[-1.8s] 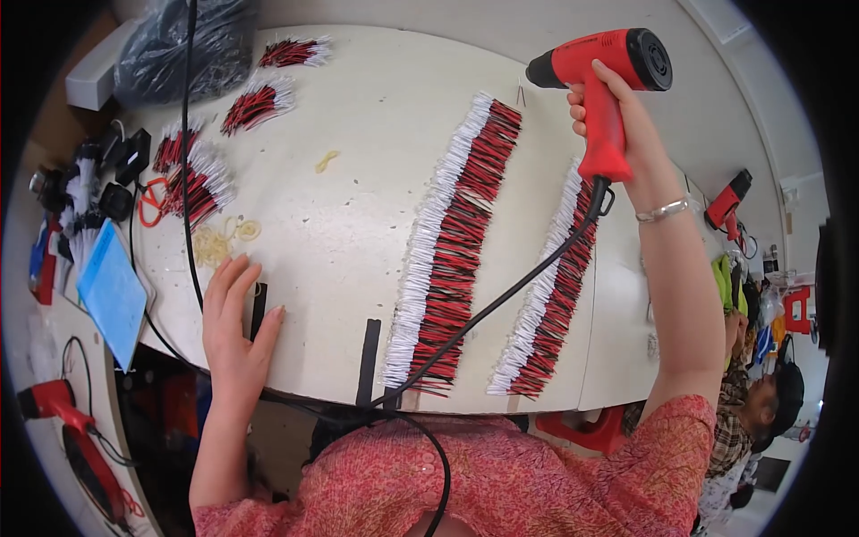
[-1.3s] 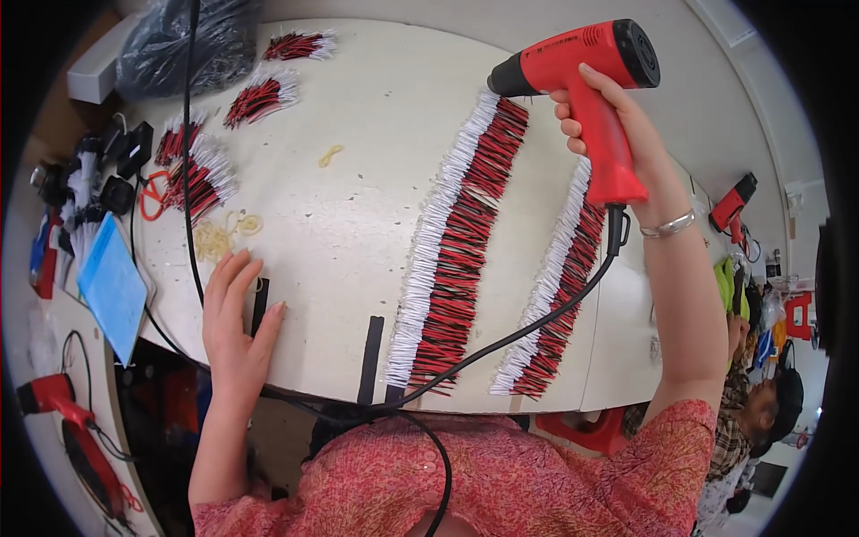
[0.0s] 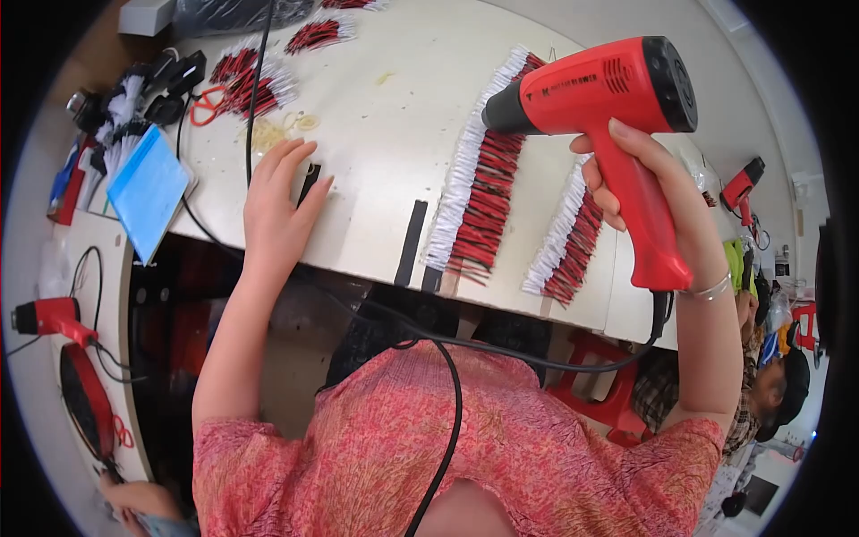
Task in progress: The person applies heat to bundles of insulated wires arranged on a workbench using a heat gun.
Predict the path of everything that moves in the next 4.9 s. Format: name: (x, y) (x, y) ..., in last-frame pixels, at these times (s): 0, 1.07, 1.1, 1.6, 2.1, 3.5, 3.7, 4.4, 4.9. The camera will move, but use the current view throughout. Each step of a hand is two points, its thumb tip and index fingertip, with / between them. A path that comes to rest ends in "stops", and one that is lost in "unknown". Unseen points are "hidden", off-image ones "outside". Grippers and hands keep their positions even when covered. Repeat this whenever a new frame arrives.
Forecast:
red heat gun: (601, 94) (641, 340) (656, 346) (627, 396) (632, 378) (651, 347) (660, 342) (657, 328) (664, 320)
left hand: (322, 181)/(309, 148) (324, 162)/(309, 131) (323, 160)/(309, 129) (308, 153)/(294, 127) (307, 156)/(294, 129) (305, 159)/(292, 132) stops
right hand: (615, 121)/(583, 150) (625, 420)/(589, 360) (636, 424)/(600, 364) (615, 455)/(590, 406) (625, 439)/(596, 394) (649, 405)/(612, 367) (657, 396)/(624, 361) (656, 382)/(619, 352) (665, 371)/(626, 342)

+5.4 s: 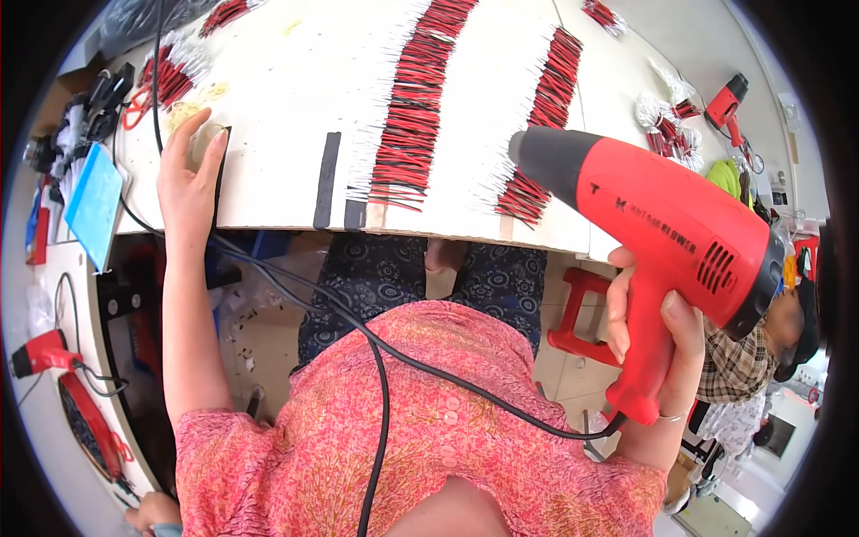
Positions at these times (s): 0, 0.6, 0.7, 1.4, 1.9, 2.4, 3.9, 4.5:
red heat gun: (663, 215) (669, 197) (660, 193) (659, 178) (662, 167) (665, 154) (669, 134) (656, 119)
right hand: (677, 282)/(620, 254) (682, 254)/(627, 234) (674, 251)/(621, 232) (674, 235)/(618, 220) (679, 221)/(624, 207) (680, 205)/(628, 196) (683, 177)/(635, 173) (675, 162)/(628, 160)

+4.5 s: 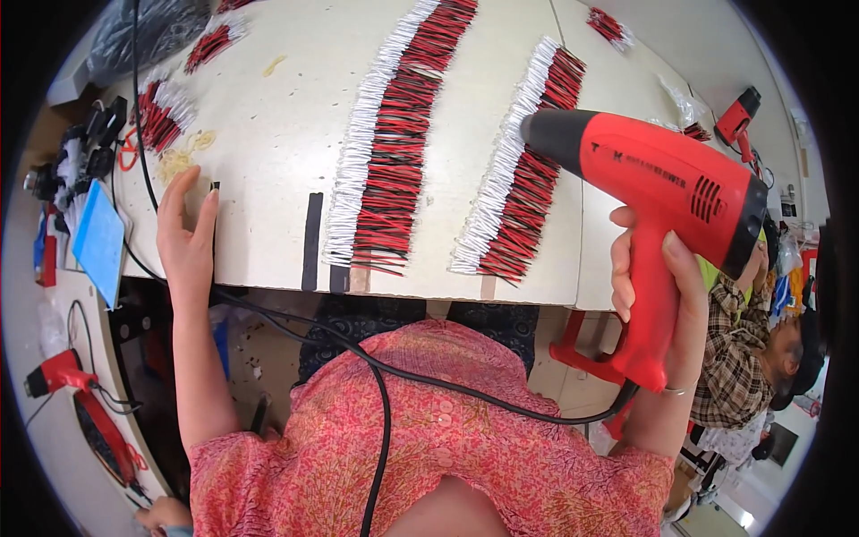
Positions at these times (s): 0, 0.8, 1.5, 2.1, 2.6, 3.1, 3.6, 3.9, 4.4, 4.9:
red heat gun: (658, 172) (667, 149) (654, 132) (657, 113) (660, 103) (662, 97) (657, 85) (643, 75) (642, 68) (640, 62)
right hand: (672, 225)/(623, 214) (681, 200)/(633, 192) (671, 182)/(623, 177) (674, 163)/(628, 162) (678, 150)/(634, 151) (680, 139)/(635, 141) (671, 119)/(632, 125) (660, 106)/(620, 115) (660, 98)/(620, 108) (655, 89)/(618, 102)

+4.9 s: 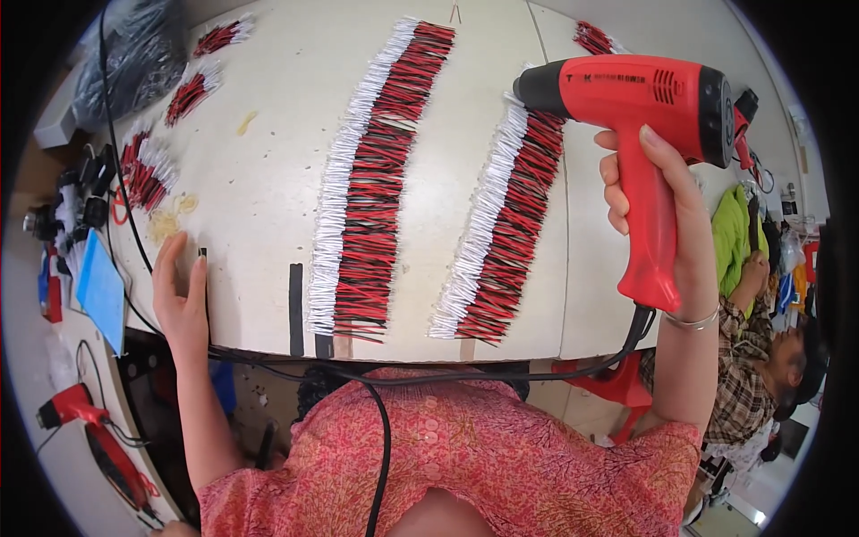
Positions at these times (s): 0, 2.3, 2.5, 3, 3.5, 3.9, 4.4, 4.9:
red heat gun: (629, 95) (626, 51) (638, 58) (630, 43) (641, 78) (643, 215) (570, 413) (662, 450)
right hand: (646, 129)/(605, 142) (635, 70)/(602, 89) (643, 72)/(610, 89) (632, 54)/(601, 73) (648, 103)/(618, 129) (655, 281)/(609, 278) (557, 477)/(542, 427) (633, 525)/(625, 411)

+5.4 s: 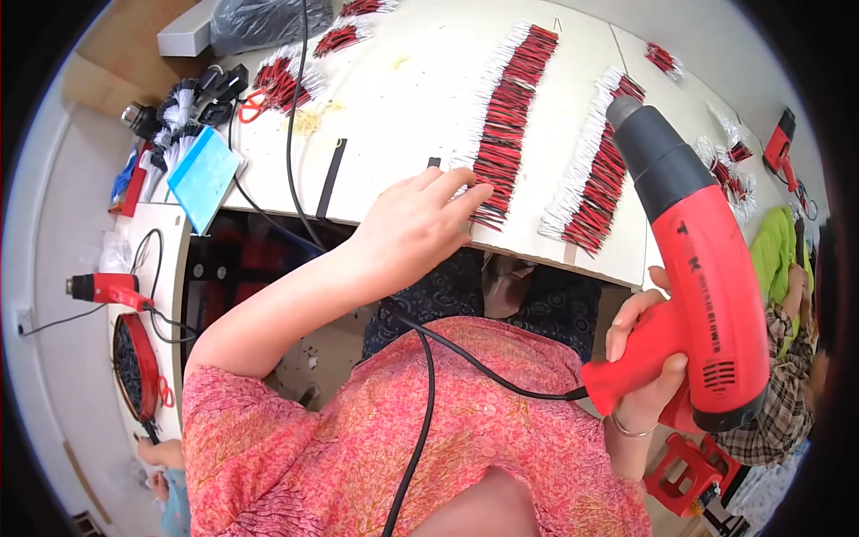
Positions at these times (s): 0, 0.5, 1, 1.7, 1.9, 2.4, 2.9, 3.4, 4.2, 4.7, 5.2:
red heat gun: (698, 262) (692, 252) (682, 256) (683, 270) (674, 260) (646, 231) (586, 222) (537, 246) (489, 212) (486, 195) (481, 188)
bunch of red and black wires with white sleeves: (489, 168) (489, 170) (491, 144) (447, 115) (416, 118) (396, 139) (394, 145) (390, 148) (385, 150) stops
left hand: (457, 233)/(486, 186) (473, 216)/(506, 178) (484, 169)/(510, 140) (454, 122)/(455, 103) (422, 112)/(421, 102) (381, 149)/(368, 116) (363, 160)/(384, 138) (352, 178)/(360, 166) (337, 175)/(346, 158) (341, 190)/(357, 181) (337, 175)/(349, 169)
right hand: (689, 358)/(650, 262) (684, 332)/(646, 254) (669, 334)/(637, 260) (664, 340)/(638, 272) (658, 331)/(631, 265) (633, 303)/(602, 245) (588, 311)/(567, 252) (548, 349)/(528, 287) (488, 319)/(504, 256) (477, 276)/(505, 246) (467, 274)/(507, 243)

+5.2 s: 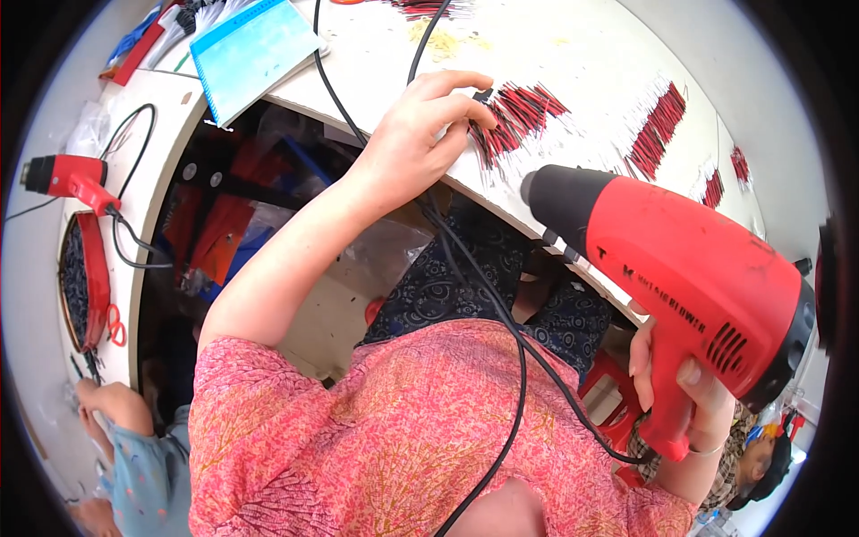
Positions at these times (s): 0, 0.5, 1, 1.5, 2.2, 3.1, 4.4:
red heat gun: (682, 268) (678, 245) (682, 233) (695, 227) (703, 216) (714, 205) (709, 177)
left hand: (464, 122)/(485, 123) (457, 116)/(486, 113) (459, 115)/(489, 109) (458, 114)/(489, 105) (459, 117)/(489, 107) (485, 116)/(510, 117) (491, 114)/(522, 112)
right hand: (688, 366)/(648, 306) (698, 338)/(644, 294) (709, 305)/(657, 273) (714, 295)/(667, 267) (721, 265)/(672, 248) (742, 260)/(694, 237) (732, 229)/(678, 221)

